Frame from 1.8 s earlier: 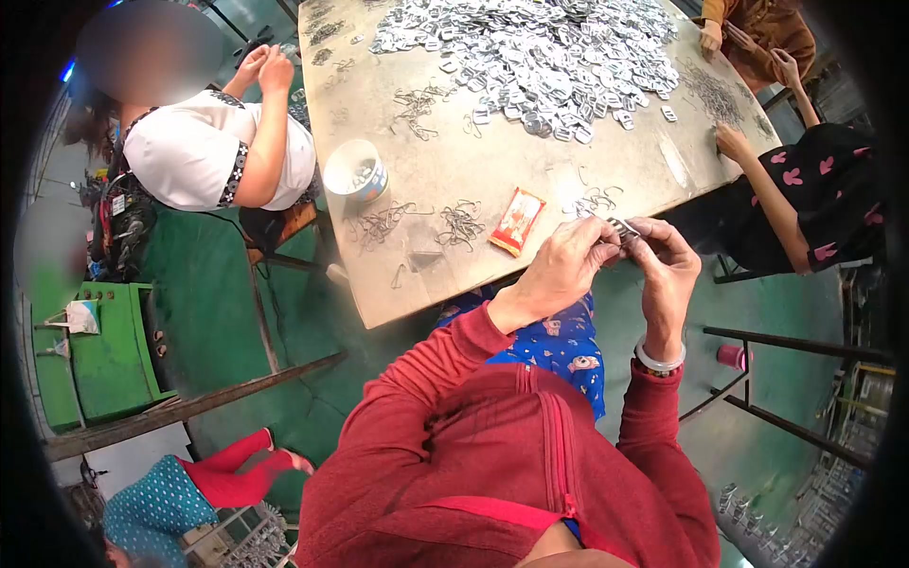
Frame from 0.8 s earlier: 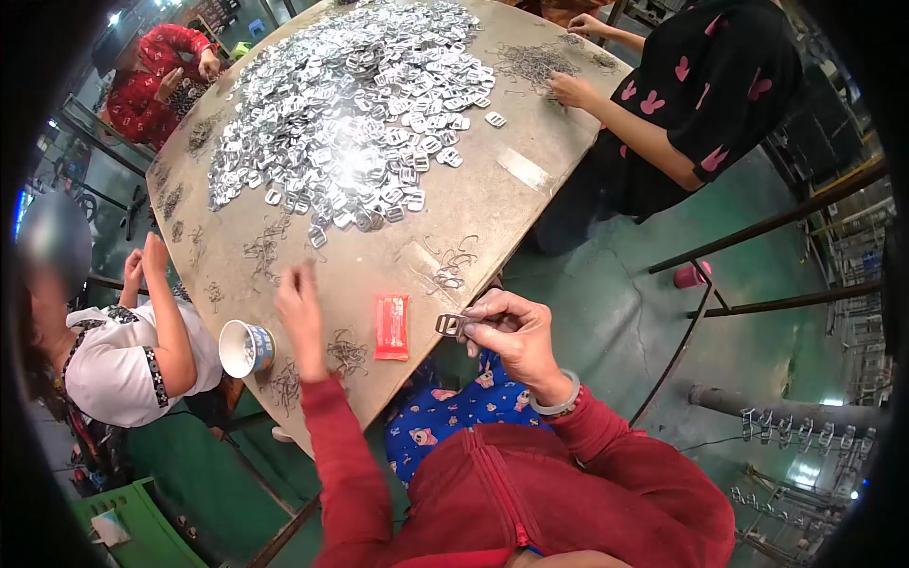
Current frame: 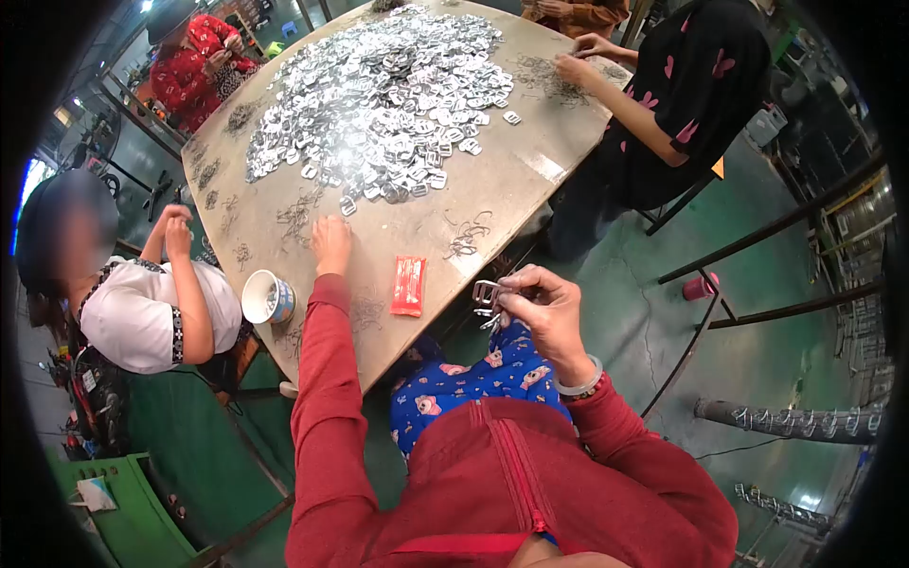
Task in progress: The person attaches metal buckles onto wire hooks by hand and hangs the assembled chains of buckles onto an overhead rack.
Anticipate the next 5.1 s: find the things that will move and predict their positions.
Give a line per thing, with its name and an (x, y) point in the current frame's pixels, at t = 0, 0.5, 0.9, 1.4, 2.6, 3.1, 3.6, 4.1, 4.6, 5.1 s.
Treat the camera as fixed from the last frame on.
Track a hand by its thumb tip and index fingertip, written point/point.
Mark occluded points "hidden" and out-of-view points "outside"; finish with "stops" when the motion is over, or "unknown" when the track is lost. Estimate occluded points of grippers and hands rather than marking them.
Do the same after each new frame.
chain of metal buckles on wire hooks: (487, 301) (480, 301) (485, 303) (492, 305) (459, 288) (478, 278) (462, 296) (481, 280) (487, 292) (477, 275)
silver metal buckle: hidden hidden hidden hidden (432, 180) (476, 269) (471, 281) (479, 275) hidden hidden
left hand: (345, 228)/(337, 227) (343, 228)/(338, 229) (344, 237)/(339, 231) (337, 217)/(337, 212) (451, 295)/(451, 289) (473, 294)/(471, 288) (436, 285)/(433, 267) (353, 235)/(353, 228) (480, 280)/(479, 272) (469, 275)/(470, 268)
right hand: (504, 297)/(504, 287) (502, 293)/(501, 284) (509, 296)/(509, 289) (511, 295)/(507, 283) (428, 176)/(440, 174) (489, 273)/(483, 257) (485, 287)/(480, 275) (493, 276)/(488, 260) (504, 277)/(505, 266) (513, 250)/(507, 245)

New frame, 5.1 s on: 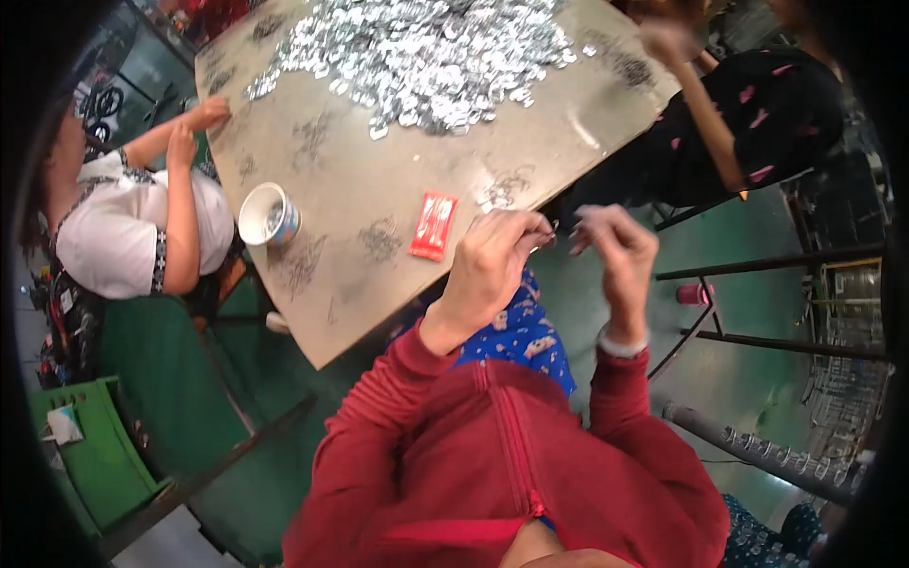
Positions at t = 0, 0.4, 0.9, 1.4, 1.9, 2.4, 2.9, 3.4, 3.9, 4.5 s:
chain of metal buckles on wire hooks: (544, 237) (531, 253) (517, 231) (517, 225) (510, 236) (529, 248) (528, 284) (542, 262) (539, 268) (525, 274)
silver metal buckle: hidden (486, 101) (521, 149) (519, 212) (524, 229) (542, 240) (545, 267) (553, 256) (544, 256) (529, 255)
left hand: (534, 235)/(539, 227) (521, 253)/(524, 247) (512, 245)/(510, 234) (514, 244)/(511, 236) (381, 130)/(354, 114) (346, 131)/(343, 132) (330, 129)/(336, 116) (367, 170)/(361, 165) (373, 144)/(373, 132) (523, 261)/(517, 252)
right hand: (582, 219)/(577, 212) (493, 97)/(482, 88) (530, 149)/(523, 140) (537, 218)/(539, 202) (540, 236)/(546, 219) (558, 247)/(561, 233) (560, 274)/(566, 257) (566, 266)/(574, 251) (563, 266)/(570, 251) (535, 265)/(537, 251)

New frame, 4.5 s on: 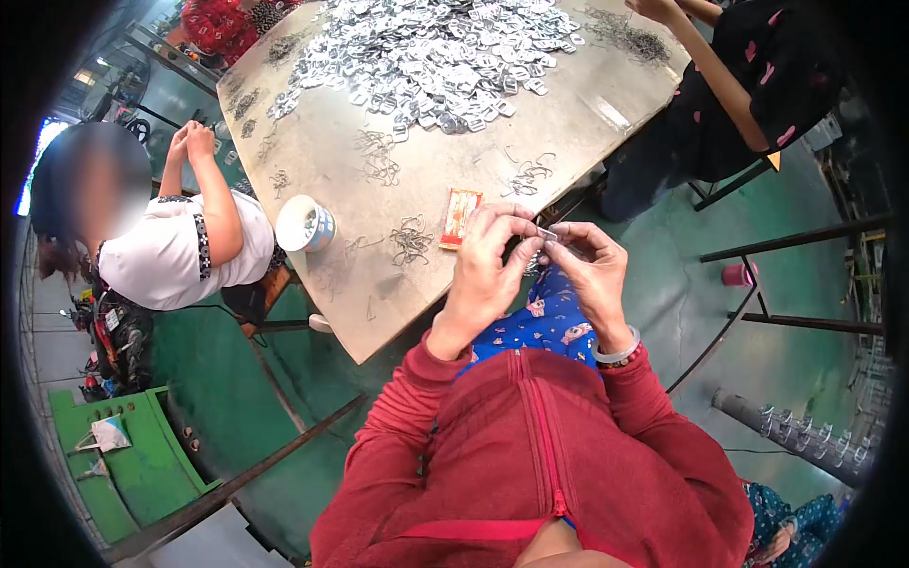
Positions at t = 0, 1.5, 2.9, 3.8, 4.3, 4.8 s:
chain of metal buckles on wire hooks: (541, 253) (542, 230) (526, 248) (534, 251) (546, 213) (551, 203)
silver metal buckle: hidden hidden hidden hidden (536, 84) (554, 181)
left hand: (536, 239)/(529, 231) (537, 226)/(537, 221) (362, 166)/(358, 165) (535, 228)/(534, 218) (531, 217)/(530, 209) (542, 211)/(541, 200)
right hand: (551, 244)/(553, 230) (566, 217)/(565, 204) (550, 232)/(550, 221) (554, 232)/(555, 220) (541, 85)/(547, 83) (569, 182)/(565, 164)

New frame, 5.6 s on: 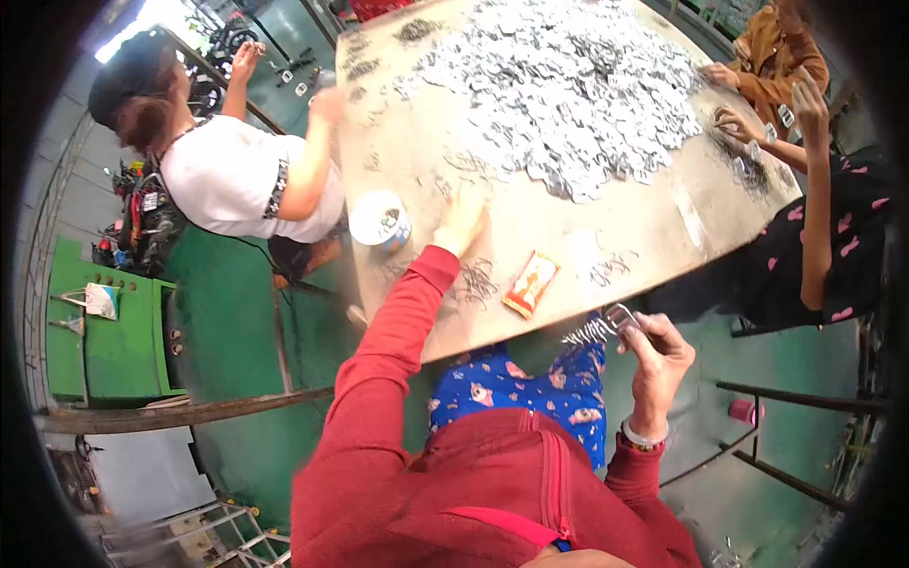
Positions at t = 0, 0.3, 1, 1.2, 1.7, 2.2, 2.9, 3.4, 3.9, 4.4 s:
chain of metal buckles on wire hooks: (599, 325) (593, 335) (606, 363) (614, 357) (609, 338) (598, 345) (595, 314) (599, 348) (603, 320) (576, 333)
silver metal buckle: hidden hidden hidden hidden hidden hidden (611, 184) (632, 275) (611, 313) (592, 329)
left hand: (480, 200)/(475, 191) (469, 172)/(465, 168) (612, 322)/(614, 310) (623, 322)/(624, 310) (616, 320)/(617, 313) (607, 310)/(611, 306) (580, 306)/(584, 299) (603, 322)/(605, 319) (587, 328)/(589, 322) (487, 195)/(487, 188)
right hand: (630, 329)/(634, 318) (623, 339)/(625, 329) (634, 338)/(632, 322) (633, 330)/(637, 315) (628, 323)/(630, 311) (630, 326)/(636, 307) (614, 190)/(615, 175) (646, 293)/(642, 282) (622, 323)/(624, 311) (604, 337)/(607, 325)

